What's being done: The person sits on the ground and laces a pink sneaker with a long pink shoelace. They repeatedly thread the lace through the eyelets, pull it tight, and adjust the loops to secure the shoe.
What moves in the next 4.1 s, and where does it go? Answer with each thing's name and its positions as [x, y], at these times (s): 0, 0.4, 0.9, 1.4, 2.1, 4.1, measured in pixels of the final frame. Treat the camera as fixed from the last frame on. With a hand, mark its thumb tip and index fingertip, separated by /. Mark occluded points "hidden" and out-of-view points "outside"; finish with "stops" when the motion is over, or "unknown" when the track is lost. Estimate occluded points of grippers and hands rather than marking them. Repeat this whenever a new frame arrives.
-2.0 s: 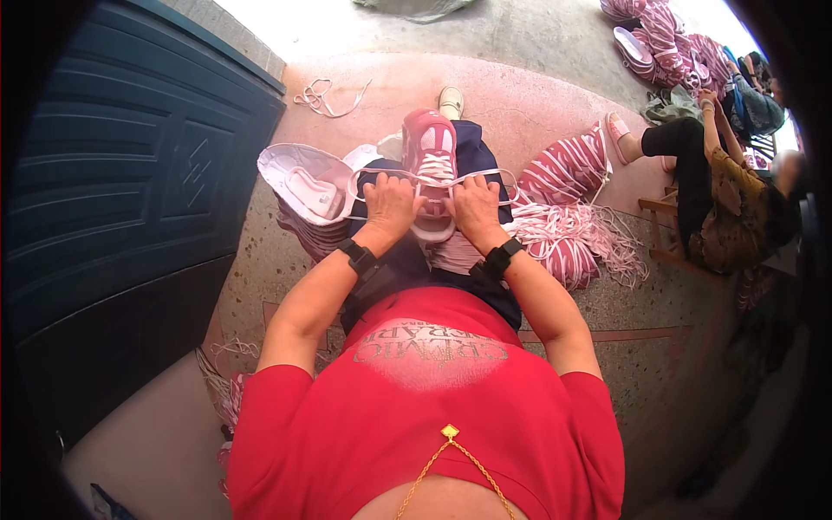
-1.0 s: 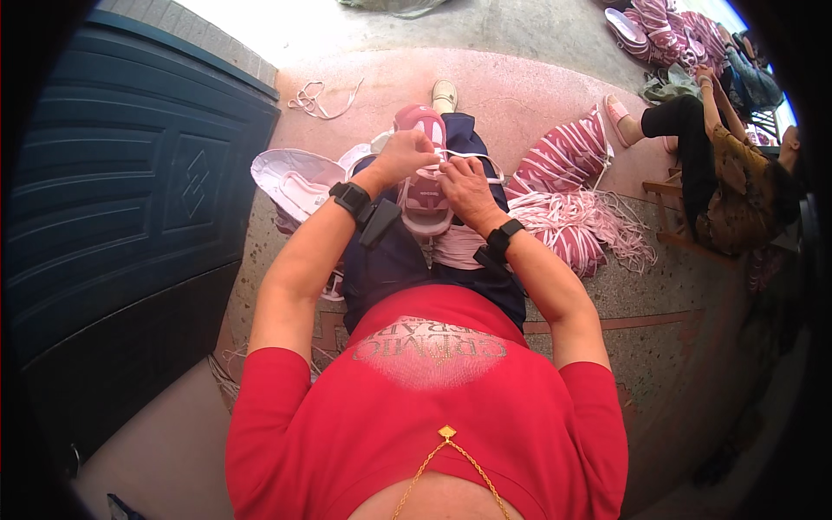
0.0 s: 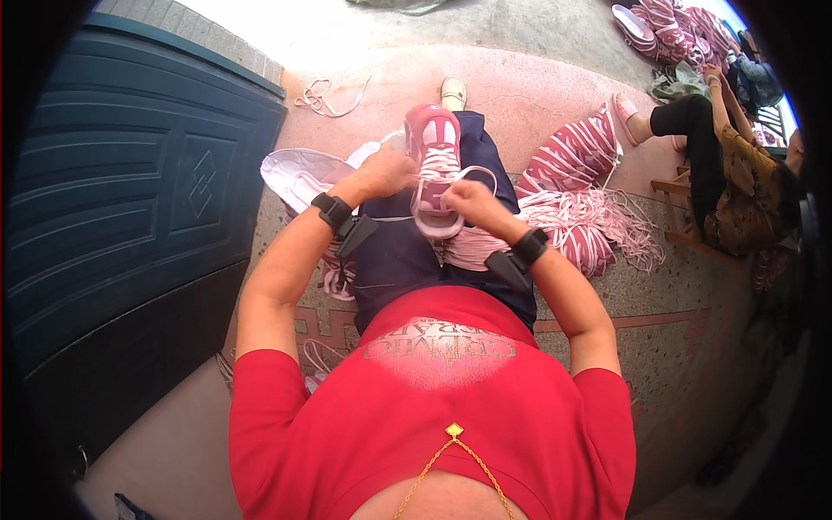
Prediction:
left hand: [415, 182]/[408, 179] [385, 178]/[385, 174] [438, 166]/[437, 160] [342, 75]/[353, 82] [296, 68]/[312, 67] [418, 187]/[424, 178]
right hand: [444, 196]/[447, 202] [423, 194]/[428, 187] [561, 63]/[554, 84] [600, 86]/[596, 92] [470, 189]/[475, 193] [464, 190]/[463, 185]

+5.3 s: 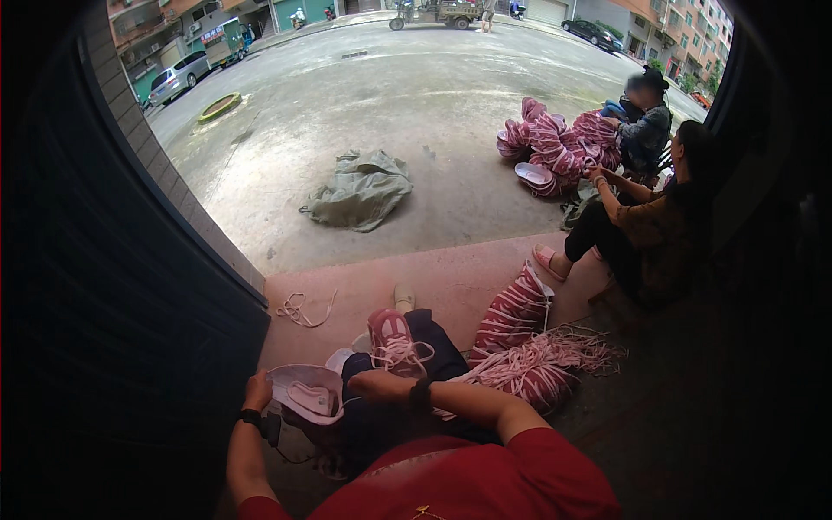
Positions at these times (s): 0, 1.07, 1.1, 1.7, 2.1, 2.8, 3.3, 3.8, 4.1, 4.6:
pink sneaker upper: [304, 393] [339, 355] [350, 350] [385, 360] [399, 355] [399, 356] [395, 354] stops
pink shoelace: hidden hidden hidden hidden hidden hidden hidden [449, 383] [439, 378] [432, 324]
left hand: [268, 378]/[265, 377] [329, 384]/[329, 379] [327, 380]/[327, 376] [389, 393]/[392, 378] [402, 406]/[406, 391] [387, 379]/[374, 377] [388, 380]/[380, 374] [435, 391]/[433, 391] [438, 377]/[431, 379] [392, 346]/[397, 357]
right hand: [357, 393]/[354, 388] [360, 369]/[359, 368] [363, 368]/[361, 365] [439, 351]/[432, 361] [432, 372]/[418, 385] [416, 376]/[422, 374] [415, 372]/[421, 372] [458, 383]/[457, 382] [442, 379]/[443, 380] [493, 299]/[495, 308]

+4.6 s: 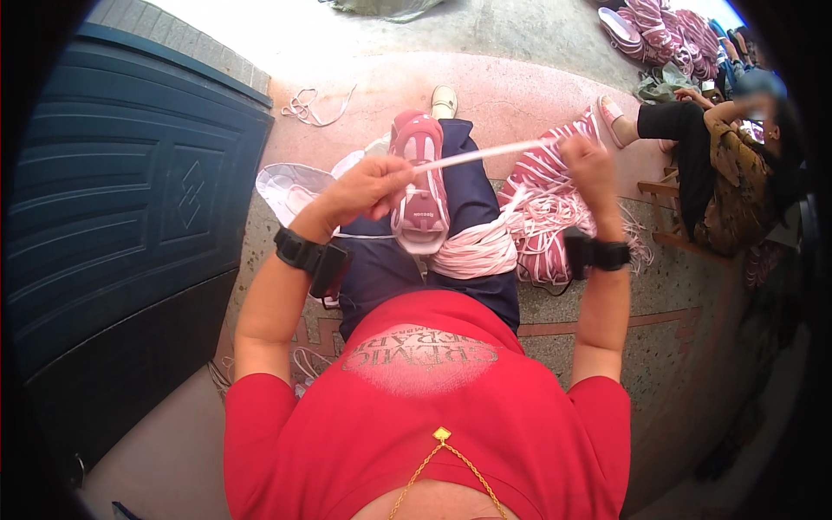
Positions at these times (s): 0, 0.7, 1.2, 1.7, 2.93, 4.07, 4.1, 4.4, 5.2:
pink shoelace: [478, 155] [419, 173] [425, 163] [424, 163] [422, 153] [414, 171] [418, 169] [430, 165] [428, 157]
left hand: [415, 176]/[419, 190] [415, 168]/[411, 170] [416, 157]/[410, 151] [412, 169]/[411, 155] [411, 168]/[414, 158] [127, 189]/[126, 176] [157, 171]/[157, 159] [402, 160]/[403, 165] [426, 164]/[428, 167]
right hand: [569, 148]/[566, 161] [420, 175]/[419, 185] [436, 165]/[436, 166] [436, 164]/[441, 166] [426, 159]/[427, 154] [784, 224]/[782, 209] [761, 192]/[755, 179] [478, 178]/[473, 179] [435, 168]/[437, 165]

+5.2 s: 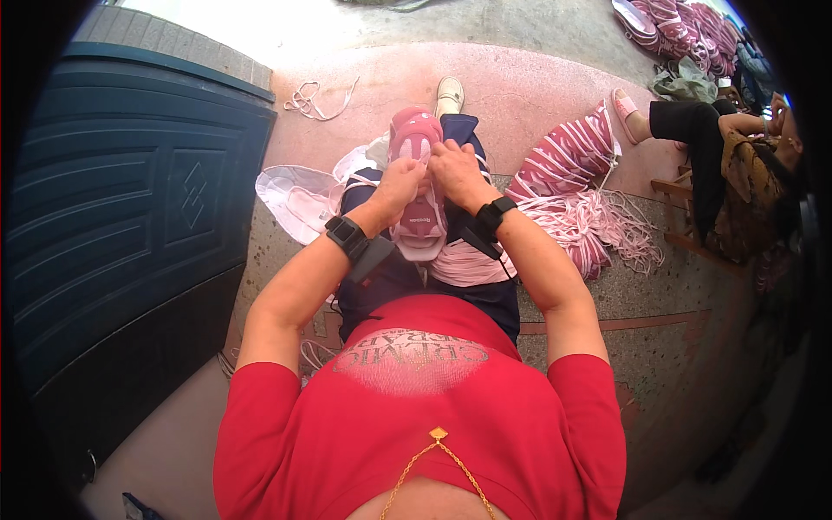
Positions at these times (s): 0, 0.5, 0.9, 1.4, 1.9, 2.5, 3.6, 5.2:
pink shoelace: [428, 159] [435, 161] [439, 164] [417, 174] [407, 162] [416, 166] [417, 175] [426, 171]
left hand: [425, 167]/[427, 170] [430, 175]/[420, 173] [437, 179]/[425, 177] [369, 174]/[373, 177] [396, 171]/[396, 174] [408, 171]/[400, 170] [414, 206]/[419, 195] [407, 160]/[407, 154]
right hand: [435, 170]/[437, 167] [435, 185]/[439, 172] [443, 182]/[440, 175] [386, 246]/[383, 239] [413, 161]/[428, 164] [430, 154]/[426, 170] [428, 209]/[432, 211] [600, 75]/[558, 71]

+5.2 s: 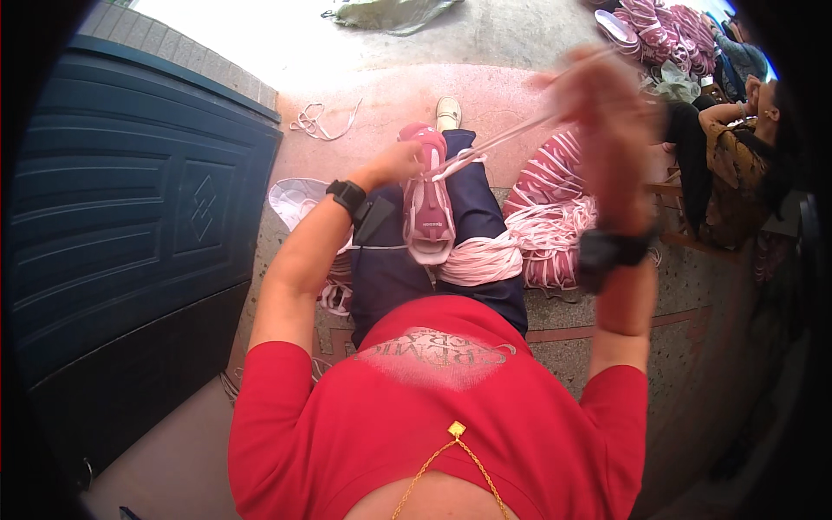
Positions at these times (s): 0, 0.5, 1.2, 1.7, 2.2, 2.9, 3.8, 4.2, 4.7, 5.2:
pink shoelace: [445, 170] [453, 167] [473, 165] [463, 157] [426, 181] [429, 181] [427, 181] [430, 181] [429, 186] [444, 181]
left hand: [420, 168]/[420, 164] [427, 168]/[429, 159] [449, 173]/[448, 174] [454, 180]/[462, 172] [105, 225]/[105, 237] [410, 184]/[413, 187] [406, 190]/[404, 191] [415, 188]/[407, 188] [406, 198]/[411, 190] [437, 184]/[432, 181]

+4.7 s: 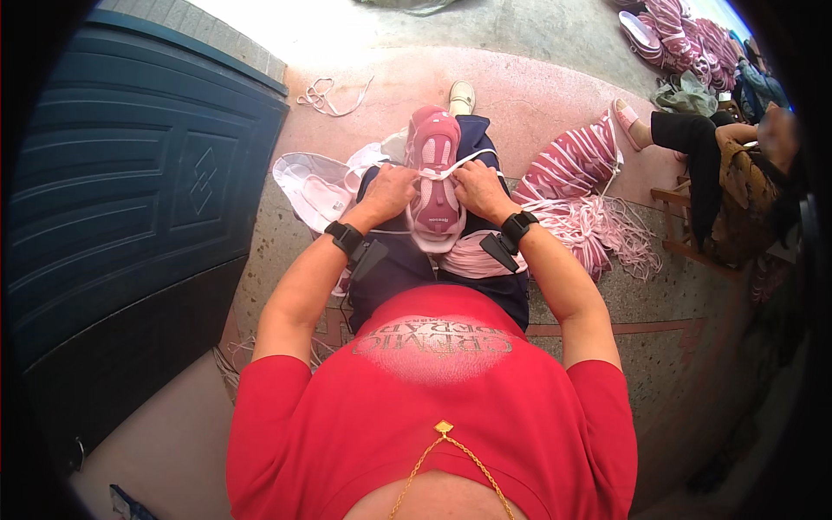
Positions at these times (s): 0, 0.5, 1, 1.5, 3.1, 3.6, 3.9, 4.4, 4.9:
pink shoelace: [434, 173] [450, 169] [451, 154] [449, 170] [466, 174] [484, 181] [496, 186] [443, 177] [437, 174]
left hand: [410, 184]/[415, 176] [443, 171]/[438, 168] [456, 150]/[451, 145] [430, 176]/[419, 172] [459, 166]/[463, 154] [315, 86]/[324, 81] [494, 202]/[503, 194] [109, 159]/[111, 167] [412, 172]/[414, 180]
right hand: [459, 185]/[455, 177] [455, 183]/[454, 176] [477, 158]/[473, 153] unknown

